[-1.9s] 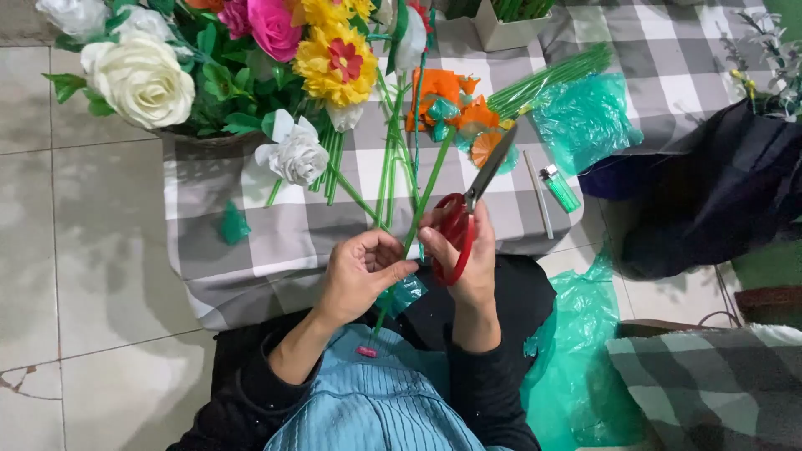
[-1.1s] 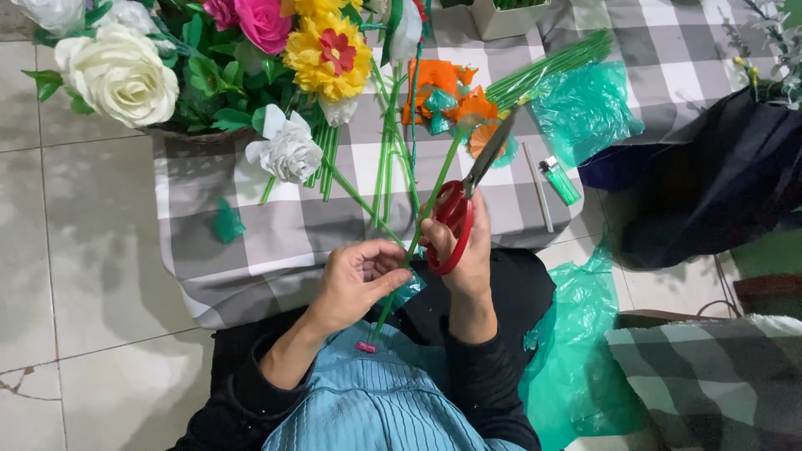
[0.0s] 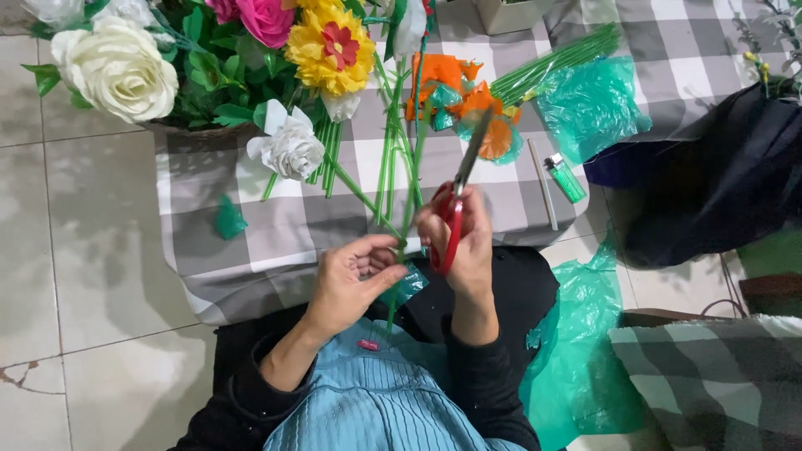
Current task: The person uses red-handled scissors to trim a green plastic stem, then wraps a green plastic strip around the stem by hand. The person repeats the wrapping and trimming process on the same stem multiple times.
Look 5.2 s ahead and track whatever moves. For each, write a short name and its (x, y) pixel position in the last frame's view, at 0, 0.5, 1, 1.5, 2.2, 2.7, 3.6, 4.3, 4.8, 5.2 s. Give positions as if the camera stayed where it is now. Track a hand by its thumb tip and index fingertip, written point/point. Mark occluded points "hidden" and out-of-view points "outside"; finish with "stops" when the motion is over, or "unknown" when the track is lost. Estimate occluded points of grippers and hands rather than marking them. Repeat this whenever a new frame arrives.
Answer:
red-handled scissors: (456, 192) (416, 272) (414, 269) (414, 271) stops
left hand: (410, 270)/(399, 241) (403, 261)/(391, 236) (405, 260)/(395, 242) (400, 260)/(395, 243) (413, 186)/(408, 174) (411, 179)/(407, 181) (410, 174)/(405, 176) (414, 174)/(407, 174) stops
right hand: (423, 218)/(436, 198) (402, 302)/(406, 275) (399, 301)/(404, 283) (403, 298)/(406, 287) (407, 310)/(413, 301) (411, 308)/(412, 305) (417, 305)/(408, 304) (423, 303)/(400, 302) stops

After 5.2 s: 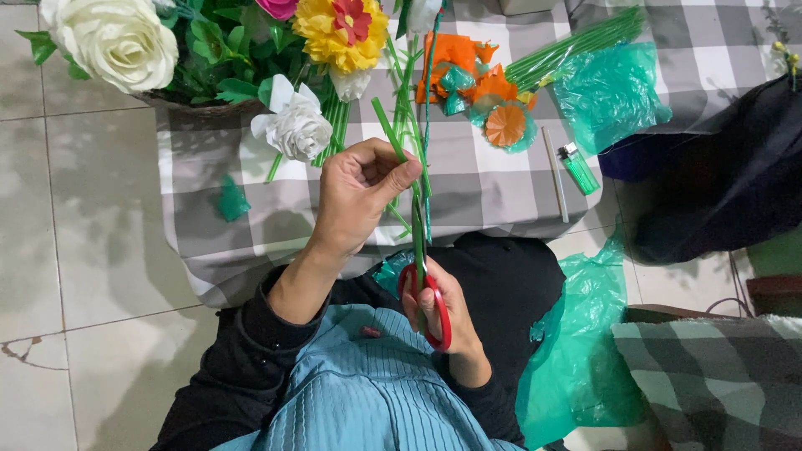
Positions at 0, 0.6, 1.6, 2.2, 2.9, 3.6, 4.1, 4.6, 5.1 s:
red-handled scissors: (421, 268) (469, 212) (463, 160) stops
green plastic stem: (415, 210) (407, 200) (433, 232) (466, 200) (415, 195) (407, 196) (408, 195) (416, 196) (423, 198)
left hand: (427, 162)/(417, 160) (412, 155)/(404, 157) (418, 181)/(385, 140) (425, 248)/(426, 236) (418, 235)/(412, 216) (415, 220)/(410, 215) (419, 218)/(411, 217) (425, 230)/(415, 220) (417, 250)/(414, 238)
right hand: (425, 296)/(400, 295) (459, 232)/(479, 219) (429, 233)/(434, 221) (433, 234)/(431, 221) (407, 249)/(410, 249) (407, 243)/(408, 241) (407, 242)/(406, 239) (416, 236)/(413, 234) (417, 237)/(421, 218)

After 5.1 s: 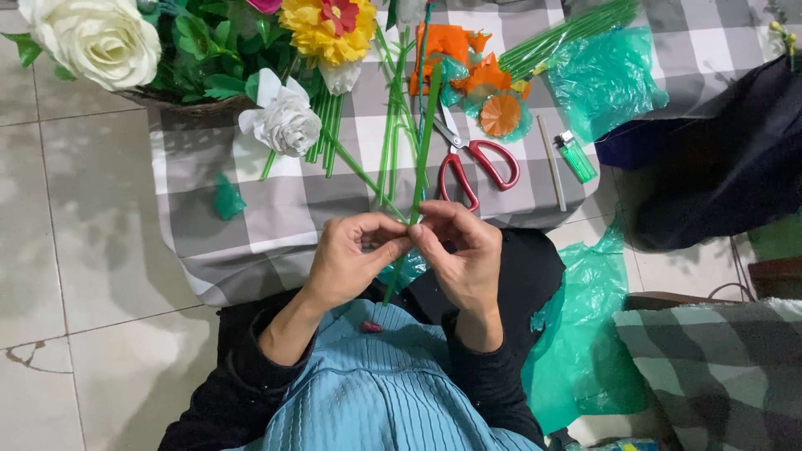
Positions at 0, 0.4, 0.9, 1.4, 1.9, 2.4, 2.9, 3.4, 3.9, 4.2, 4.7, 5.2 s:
green plastic stem: (420, 188) (424, 202) (437, 212) (432, 208) (435, 199) (442, 191) (458, 231) (459, 248) (426, 197) (433, 185) (442, 191) (451, 199)
left hand: (415, 240)/(412, 228) (410, 250)/(409, 244) (412, 256)/(411, 252) (415, 259)/(413, 253) (414, 256)/(411, 253) (419, 256)/(409, 251) (405, 235)/(414, 234) (397, 229)/(404, 230) (421, 233)/(412, 224) (423, 229)/(414, 222) (421, 232)/(413, 221) (423, 243)/(418, 225)
right hand: (414, 227)/(419, 208) (412, 234)/(417, 222) (419, 239)/(420, 237) (421, 238)/(416, 246) (428, 232)/(419, 242) (429, 234)/(426, 242) (414, 235)/(415, 234) (421, 238)/(420, 240) (419, 217)/(415, 218) (420, 218)/(416, 221) (437, 225)/(433, 206) (422, 227)/(419, 222)

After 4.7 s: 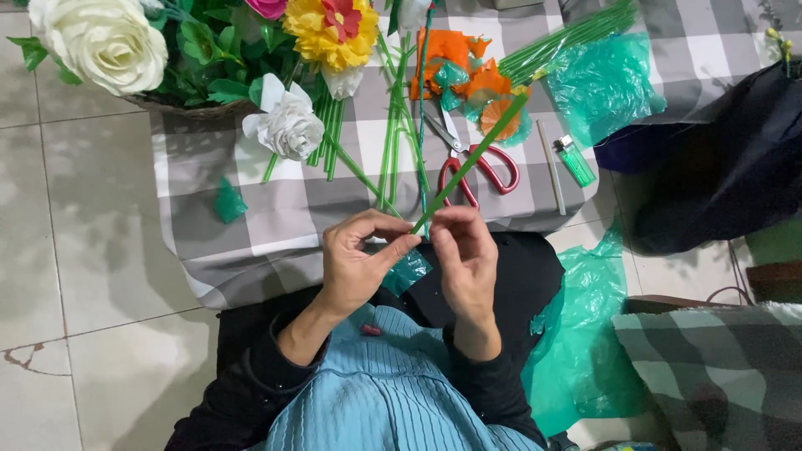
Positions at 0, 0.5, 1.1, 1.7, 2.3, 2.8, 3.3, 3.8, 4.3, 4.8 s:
green plastic stem: (444, 195) (452, 203) (437, 199) (406, 186) (408, 184) (406, 187) (400, 185) (370, 204) (359, 202) (352, 204)
left hand: (422, 236)/(414, 225) (425, 247)/(419, 229) (422, 241)/(425, 229) (415, 222)/(417, 223) (419, 224)/(429, 230) (418, 223)/(422, 226) (408, 229)/(415, 222) (404, 233)/(398, 215) (405, 231)/(407, 211) (399, 225)/(400, 214)
right hand: (438, 228)/(435, 210) (423, 230)/(420, 226) (420, 236)/(421, 242) (416, 233)/(414, 224) (413, 240)/(420, 225) (411, 232)/(418, 220) (411, 225)/(418, 210) (408, 236)/(422, 216) (414, 231)/(422, 210) (409, 233)/(412, 214)

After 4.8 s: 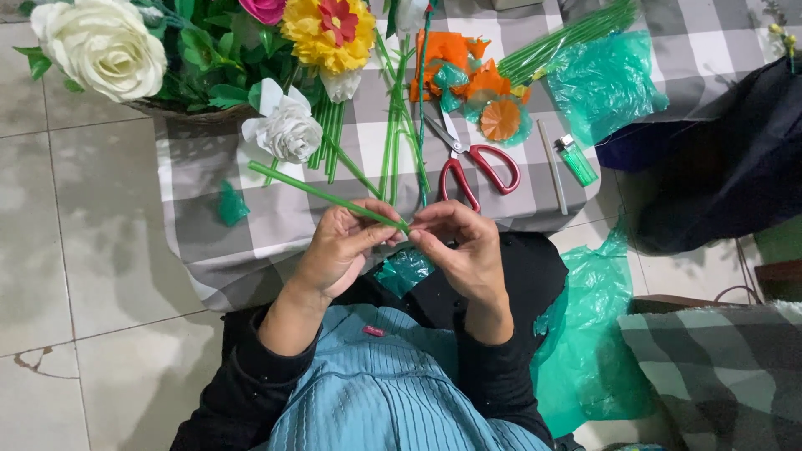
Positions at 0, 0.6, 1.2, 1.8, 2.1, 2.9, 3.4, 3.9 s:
green plastic stem: (351, 207) (362, 180) (392, 172) (467, 174) (471, 181) (460, 176) (466, 173) (498, 214)
left hand: (397, 227)/(399, 215) (409, 219)/(403, 203) (427, 216)/(424, 197) (429, 250)/(426, 220) (428, 252)/(426, 234) (426, 247)/(424, 227) (432, 251)/(426, 227) (424, 245)/(420, 221)
right hand: (407, 235)/(410, 216) (409, 228)/(421, 219) (419, 244)/(431, 229) (432, 229)/(456, 218) (429, 239)/(458, 223) (426, 226)/(455, 228) (435, 225)/(465, 259) (428, 225)/(431, 257)

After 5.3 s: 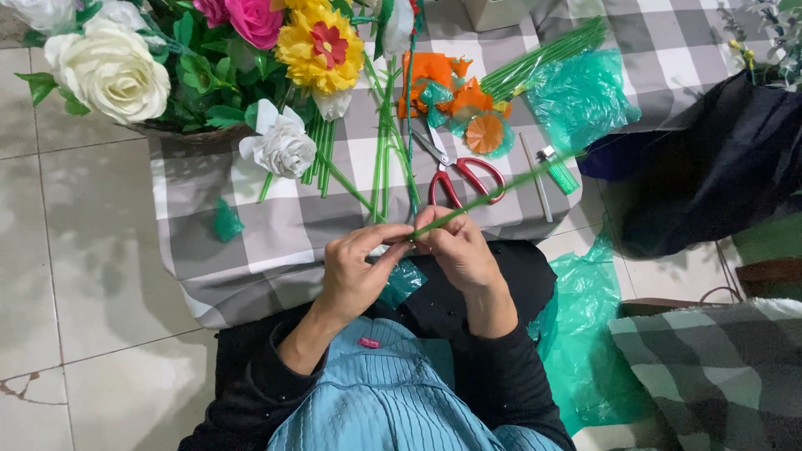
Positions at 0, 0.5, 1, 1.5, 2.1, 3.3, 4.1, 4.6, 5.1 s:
green plastic stem: (470, 207) (427, 204) (422, 195) (405, 191) (398, 167) (426, 199) (415, 179) (410, 193) (418, 230)
left hand: (411, 240)/(417, 229) (408, 236)/(406, 231) (417, 233)/(411, 227) (412, 227)/(406, 223) (405, 223)/(401, 217) (414, 246)/(411, 234) (416, 229)/(405, 222) (414, 213)/(412, 209) (419, 232)/(418, 231)
right hand: (414, 236)/(409, 232) (404, 237)/(407, 242) (406, 233)/(405, 237) (409, 231)/(406, 236) (394, 249)/(407, 227) (412, 228)/(413, 231) (408, 207)/(407, 209) (411, 228)/(407, 231) (415, 239)/(411, 247)

